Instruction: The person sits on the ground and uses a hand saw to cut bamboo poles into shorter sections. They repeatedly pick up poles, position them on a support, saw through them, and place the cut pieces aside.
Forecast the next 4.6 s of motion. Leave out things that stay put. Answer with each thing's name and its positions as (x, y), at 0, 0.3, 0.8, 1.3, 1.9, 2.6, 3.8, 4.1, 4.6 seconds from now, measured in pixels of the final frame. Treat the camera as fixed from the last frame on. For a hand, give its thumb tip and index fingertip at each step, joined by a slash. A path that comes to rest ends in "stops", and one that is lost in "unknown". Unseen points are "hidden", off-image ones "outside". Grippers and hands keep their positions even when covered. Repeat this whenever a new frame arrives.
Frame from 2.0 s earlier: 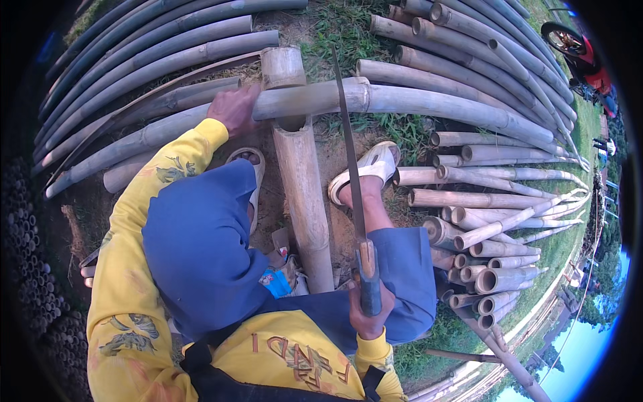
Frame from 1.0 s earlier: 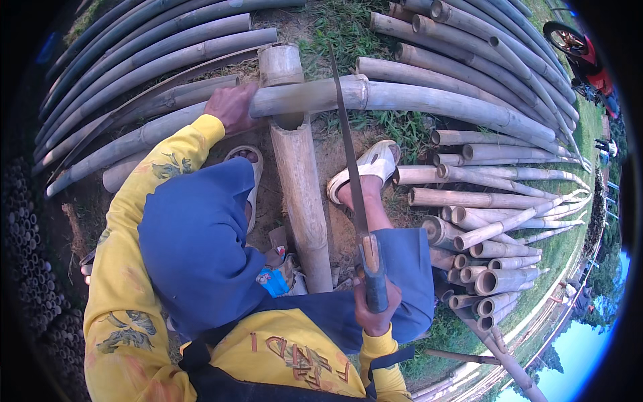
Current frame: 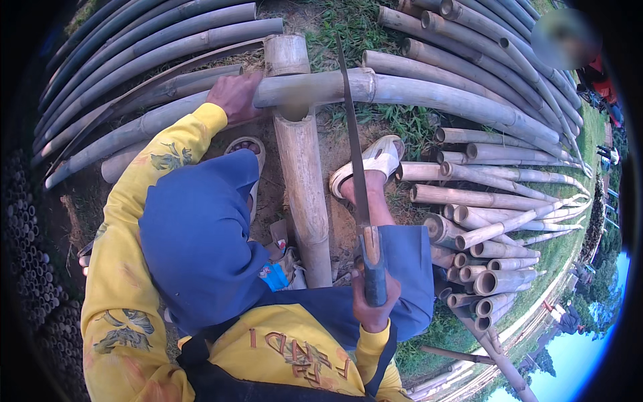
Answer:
hand saw: (360, 186) (355, 132) (352, 125) (352, 118) (358, 181) (356, 145) (350, 81) (358, 193) (358, 200)
right hand: (356, 269)/(361, 262) (348, 219)/(354, 221) (348, 216)/(354, 209) (347, 207)/(352, 199) (354, 271)/(360, 262) (359, 231)/(363, 225) (348, 183)/(353, 184) (356, 262)/(361, 260) (353, 270)/(359, 261)

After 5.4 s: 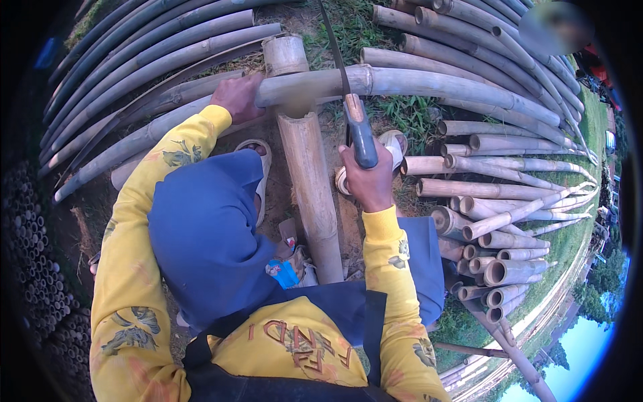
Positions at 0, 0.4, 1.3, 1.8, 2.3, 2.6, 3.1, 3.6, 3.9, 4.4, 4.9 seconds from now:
hand saw: (342, 68) (346, 83) (353, 156) (355, 161) (355, 162) (348, 122) (348, 134) (347, 141) (346, 86) (345, 86) (398, 144)
right hand: (347, 163)/(351, 159) (352, 160)/(356, 158) (354, 229)/(358, 218) (358, 233)/(363, 225) (358, 240)/(363, 227) (351, 209)/(354, 199) (351, 216)/(354, 206) (349, 226)/(351, 218) (349, 170)/(354, 172) (353, 168)/(356, 169) (397, 249)/(404, 243)

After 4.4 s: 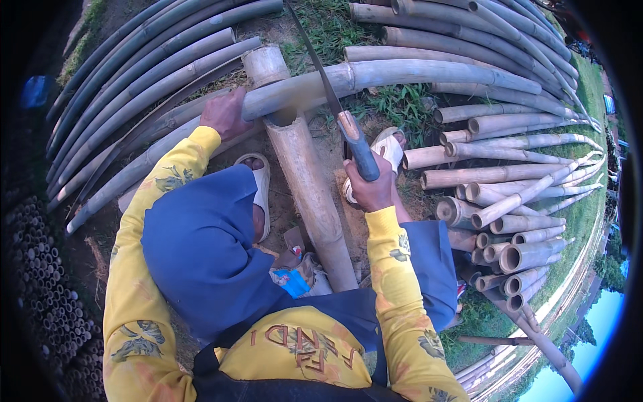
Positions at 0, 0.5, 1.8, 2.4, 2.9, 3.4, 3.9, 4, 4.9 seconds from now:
hand saw: (329, 88) (389, 138) (439, 143) stops
thick grey-green bamboo pole: (181, 136) (178, 140) (152, 170) (124, 184) (121, 79) (146, 38) stops
short pale bamboo section: (442, 71) (436, 68) (390, 54) (390, 54) (390, 54) (390, 54) (431, 64) (433, 67) (515, 123)
left hand: (247, 121)/(241, 97) (243, 124)/(234, 101) (184, 156)/(175, 157) (123, 176)/(137, 169) (105, 92)/(110, 105) (196, 111)/(183, 84) (243, 99)/(236, 65) (240, 109)/(232, 75) (172, 149)/(155, 125)
right hand: (347, 169)/(350, 170) (399, 245)/(406, 238) (329, 126)/(314, 77) (339, 115)/(324, 77) (273, 32)/(261, 5) (365, 16)/outside (380, 65)/(396, 93) (365, 53)/(389, 87) (462, 113)/(459, 110)

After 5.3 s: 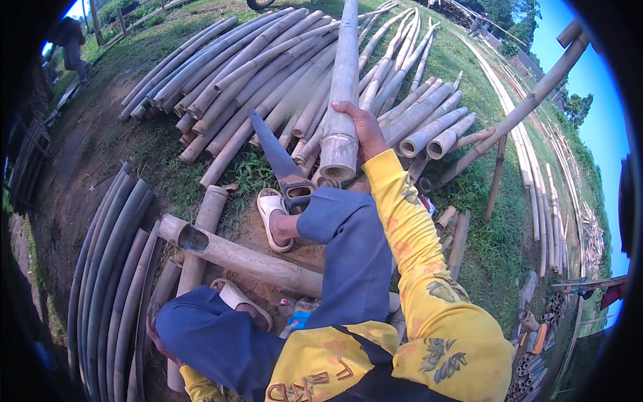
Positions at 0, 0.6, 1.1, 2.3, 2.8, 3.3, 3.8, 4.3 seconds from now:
short pale bamboo section: (346, 80) (385, 60) (90, 278) outside outside outside hidden hidden
left hand: (160, 305)/(143, 298) (163, 287)/(155, 280) (115, 296)/(127, 276) outside outside (186, 347)/(161, 345) (194, 267)/(177, 247) (192, 271)/(174, 253)
right hand: (336, 105)/(332, 112) (427, 147)/(421, 137) (196, 192)/(151, 176) (156, 307)/(123, 302) (183, 309)/(162, 293) (293, 261)/(265, 242) (321, 193)/(317, 176) (314, 133)/(324, 125)

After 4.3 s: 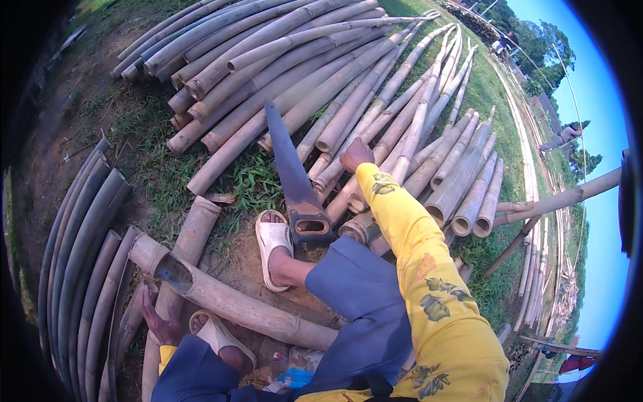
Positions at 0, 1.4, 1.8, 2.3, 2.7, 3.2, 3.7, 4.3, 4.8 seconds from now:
long thin bamboo pole: (332, 27) (298, 26) (363, 21) (373, 213) (298, 195) (438, 307) (300, 267) (228, 259) (220, 199)
left hand: (171, 303)/(149, 283) (145, 317)/(122, 304) (134, 307)/(110, 293) (170, 267)/(133, 218) (176, 274)/(156, 257) (134, 337)/(130, 313) (156, 341)/(122, 300) (155, 364)/(149, 347) outside/(114, 395)
right hand: (342, 154)/(355, 145) (260, 41)/(257, 51) (328, 50)/(329, 52) (135, 288)/(134, 280) (131, 375)/(122, 351) (310, 162)/(248, 143) (203, 182)/(209, 186) (190, 249)/(232, 222) (278, 188)/(239, 150)

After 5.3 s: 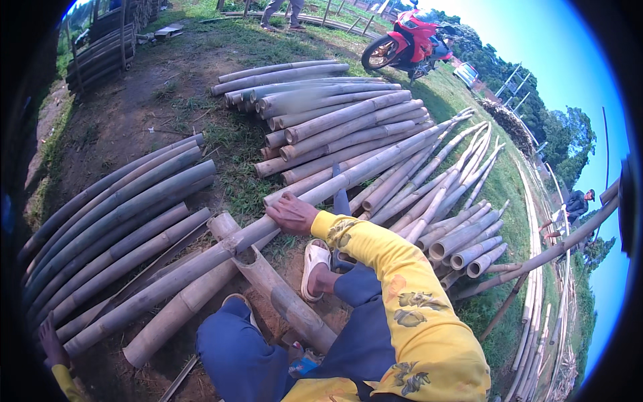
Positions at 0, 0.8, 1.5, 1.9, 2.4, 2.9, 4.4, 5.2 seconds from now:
long thin bamboo pole: (286, 213) (224, 239) (167, 277) (182, 274) (198, 258) (290, 210) (342, 193) (342, 193)
thin split bamboo strip: (136, 276) (136, 276) (129, 285) (113, 286) (105, 267) (143, 258) (210, 217) hidden
left hand: (53, 336)/(48, 313) (143, 299)/(136, 279) (119, 327)/(108, 309) (145, 318)/(127, 295) (137, 279)/(121, 271) (168, 295)/(153, 271) (183, 253)/(173, 233) (222, 197)/(220, 178)
right hand: (280, 218)/(277, 215) (232, 253)/(224, 218) (200, 225)/(194, 218) (179, 215)/(182, 212) (220, 196)/(220, 194) (218, 214)/(216, 210) (378, 327)/(418, 298) (375, 309)/(405, 285)

